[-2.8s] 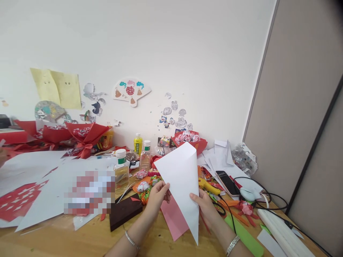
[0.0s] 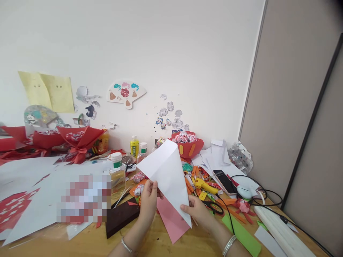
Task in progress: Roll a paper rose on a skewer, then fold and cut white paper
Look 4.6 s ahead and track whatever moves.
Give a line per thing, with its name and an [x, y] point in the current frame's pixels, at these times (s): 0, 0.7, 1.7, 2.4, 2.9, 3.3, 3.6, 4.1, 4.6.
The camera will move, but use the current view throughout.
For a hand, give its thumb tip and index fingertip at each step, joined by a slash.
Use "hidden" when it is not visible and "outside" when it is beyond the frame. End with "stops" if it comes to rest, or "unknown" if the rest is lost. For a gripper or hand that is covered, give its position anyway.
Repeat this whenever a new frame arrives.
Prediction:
folded white paper sheet: [167, 175] [162, 173] [175, 182] [176, 180] [178, 182] [180, 186] [181, 187] [182, 188] [184, 191]
left hand: [158, 180]/[158, 186] [152, 180]/[152, 189] [166, 183]/[162, 190] [167, 185]/[161, 192] [168, 186]/[162, 192] [171, 187]/[165, 193] [172, 187]/[166, 193] [173, 189]/[167, 195] [173, 189]/[167, 194]
right hand: [180, 207]/[177, 201] [179, 203]/[177, 202] [183, 201]/[177, 191] [185, 195]/[181, 193] [188, 191]/[184, 184] [192, 187]/[187, 184] [194, 186]/[189, 185] [199, 183]/[194, 183] [201, 183]/[197, 176]

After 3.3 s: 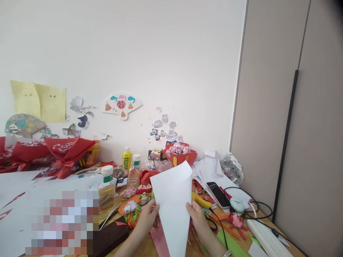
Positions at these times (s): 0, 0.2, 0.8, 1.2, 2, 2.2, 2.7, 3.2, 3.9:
folded white paper sheet: [174, 201] [175, 202] [176, 203] [178, 206] [180, 209] [181, 209] [181, 212] [179, 211] [172, 205]
left hand: [164, 202]/[158, 209] [166, 202]/[160, 210] [167, 204]/[160, 211] [167, 205]/[160, 211] [168, 208]/[162, 214] [169, 208]/[162, 215] [168, 209]/[161, 215] [164, 207]/[157, 213] [158, 200]/[154, 207]
right hand: [186, 202]/[181, 199] [188, 201]/[184, 200] [193, 197]/[188, 197] [195, 197]/[191, 190] [200, 194]/[196, 191] [203, 193]/[199, 190] [206, 193]/[202, 190] [200, 195]/[197, 195] [191, 199]/[189, 203]

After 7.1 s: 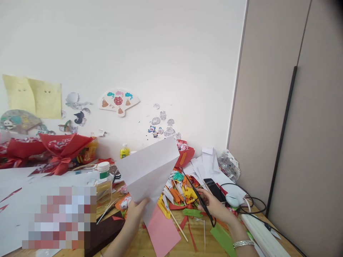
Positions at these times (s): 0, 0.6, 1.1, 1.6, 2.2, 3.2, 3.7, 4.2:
folded white paper sheet: [148, 173] [150, 173] [151, 172] [169, 182] [175, 192] [146, 183] [152, 191] [138, 177]
black scissors: [199, 198] [195, 185] [205, 176] [215, 179] hidden hidden hidden [194, 207]
left hand: [148, 198]/[147, 193] [145, 199]/[146, 195] [145, 199]/[146, 196] [154, 199]/[152, 190] [158, 200]/[165, 198] [156, 196]/[159, 197] [169, 204]/[169, 205] [157, 180]/[159, 188]
right hand: [199, 209]/[195, 192] [199, 198]/[202, 178] [203, 188]/[209, 174] [205, 186]/[206, 174] unknown

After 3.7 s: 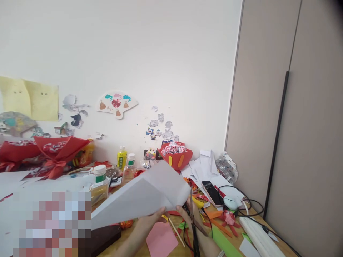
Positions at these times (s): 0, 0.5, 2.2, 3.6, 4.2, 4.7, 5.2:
folded white paper sheet: [149, 194] [134, 180] [149, 163] [150, 165] [147, 164] stops
black scissors: hidden [192, 210] [178, 205] [178, 204] [176, 203] stops
left hand: [166, 207]/[166, 209] [154, 183]/[156, 191] [168, 178]/[167, 187] [166, 181]/[168, 189] [166, 180]/[166, 187] stops

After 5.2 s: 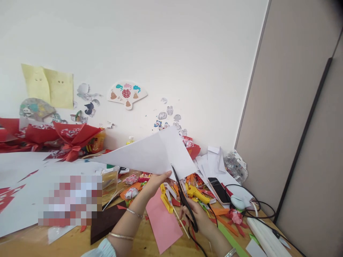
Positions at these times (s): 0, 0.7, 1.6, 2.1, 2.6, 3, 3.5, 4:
folded white paper sheet: [154, 154] [154, 154] [163, 158] [167, 161] [169, 161] [169, 161] [167, 160] [166, 160]
right hand: [182, 206]/[177, 208] [182, 204]/[176, 200] unknown

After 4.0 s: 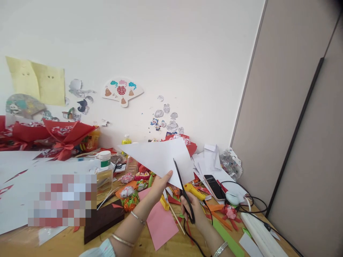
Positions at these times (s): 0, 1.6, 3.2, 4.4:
folded white paper sheet: [162, 158] [173, 171] [172, 171] [176, 176]
black scissors: [183, 189] [189, 190] [188, 190] [191, 190]
left hand: [174, 171]/[174, 175] [179, 181]/[178, 181] [180, 181]/[179, 179] [184, 187]/[183, 184]
right hand: [178, 195]/[181, 203] [183, 201]/[178, 195] [185, 190]/[180, 186] [186, 189]/[182, 182]

